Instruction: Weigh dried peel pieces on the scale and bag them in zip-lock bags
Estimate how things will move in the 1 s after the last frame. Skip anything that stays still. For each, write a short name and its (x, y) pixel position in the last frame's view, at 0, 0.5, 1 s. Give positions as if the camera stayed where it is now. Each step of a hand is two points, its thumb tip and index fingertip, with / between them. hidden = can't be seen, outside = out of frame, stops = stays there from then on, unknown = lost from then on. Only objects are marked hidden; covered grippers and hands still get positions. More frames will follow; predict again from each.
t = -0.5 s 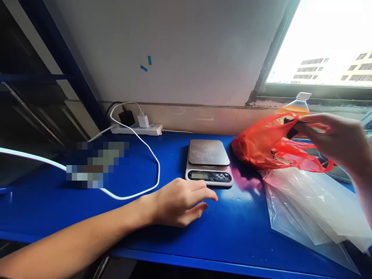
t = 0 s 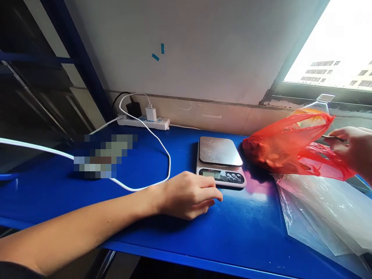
large tan dried peel pieces: (331, 139) (265, 130) (219, 154)
left hand: (212, 202)/(218, 202) (215, 203)/(222, 207) (211, 191)/(217, 195)
right hand: (318, 140)/(326, 140) (279, 149)/(275, 148) (232, 155)/(223, 150)

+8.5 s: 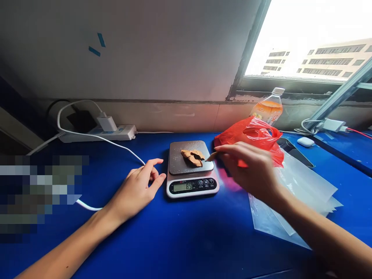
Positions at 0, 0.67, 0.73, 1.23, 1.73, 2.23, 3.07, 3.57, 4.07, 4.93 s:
red plastic bag: (251, 138) (251, 138) (251, 138) (251, 138) (251, 138) (251, 138) (251, 138) (251, 138) (241, 143) (248, 140)
small narrow dried peel piece: (250, 129) (196, 151) (196, 151) (196, 151) (196, 151) (196, 151) (227, 122) (247, 136) hidden hidden
left hand: (165, 174)/(163, 165) (163, 180)/(163, 168) (162, 181)/(164, 169) (162, 187)/(170, 173) (164, 188)/(170, 174) (163, 187)/(169, 174) (161, 190)/(169, 175) (161, 188)/(167, 174) (163, 190)/(168, 175) (160, 192)/(167, 173)

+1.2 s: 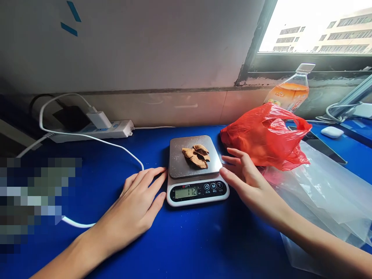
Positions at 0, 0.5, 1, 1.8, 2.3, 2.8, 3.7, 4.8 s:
red plastic bag: (266, 137) (266, 137) (266, 137) (266, 137) (266, 137) (256, 138) (268, 135) (259, 133)
small narrow dried peel piece: (201, 149) (201, 149) (201, 149) (241, 112) (263, 129) hidden hidden hidden
left hand: (163, 191)/(171, 174) (165, 192)/(171, 175) (164, 191)/(171, 175) (161, 194)/(171, 176) (161, 192)/(169, 174) (163, 196)/(169, 176) (160, 197)/(168, 174) (157, 197)/(168, 174)
right hand: (220, 165)/(223, 151) (309, 142)/(306, 143) (242, 137)/(234, 144) (261, 113)/(247, 114) (269, 128)/(263, 128) (271, 145)/(273, 144) (273, 156)/(274, 158) (265, 150)/(257, 145)

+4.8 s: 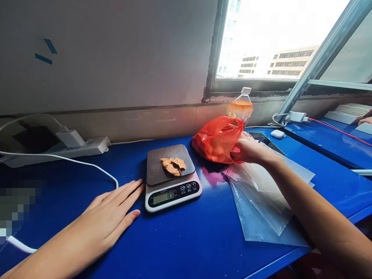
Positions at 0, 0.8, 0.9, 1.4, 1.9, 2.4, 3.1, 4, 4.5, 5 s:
red plastic bag: (219, 140) (217, 140) (215, 138) (220, 145) (211, 144) (215, 142) (211, 149) (214, 149) (214, 149) (214, 142)
small dark dried peel piece: hidden hidden hidden hidden hidden hidden hidden (217, 133) (224, 140) hidden
left hand: (133, 210)/(146, 185) (162, 197)/(178, 178) (221, 184)/(226, 171) (190, 142)/(191, 142) (180, 162)/(185, 145) (183, 156)/(188, 139) (196, 158)/(202, 156) (160, 168)/(161, 165) (125, 177)/(129, 173) (198, 149)/(197, 134)
right hand: (230, 154)/(225, 150) (228, 145)/(223, 146) (221, 149)/(218, 151) (236, 138)/(235, 136) (222, 150)/(221, 146) (215, 161)/(211, 162) (215, 141)/(215, 145) (226, 133)/(225, 139) (226, 137)/(231, 143) (212, 155)/(210, 159)

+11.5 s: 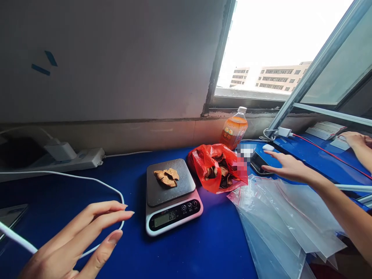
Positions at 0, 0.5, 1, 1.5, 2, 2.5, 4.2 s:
red plastic bag: (217, 167) (217, 167) (210, 166) (214, 167) (208, 162) (213, 166) (215, 162)
right hand: (263, 168)/(265, 154) (254, 211)/(247, 186) (218, 174)/(220, 181) (228, 161)/(228, 164) (219, 170)/(219, 175) (227, 159)/(228, 162) (231, 177)/(229, 181)

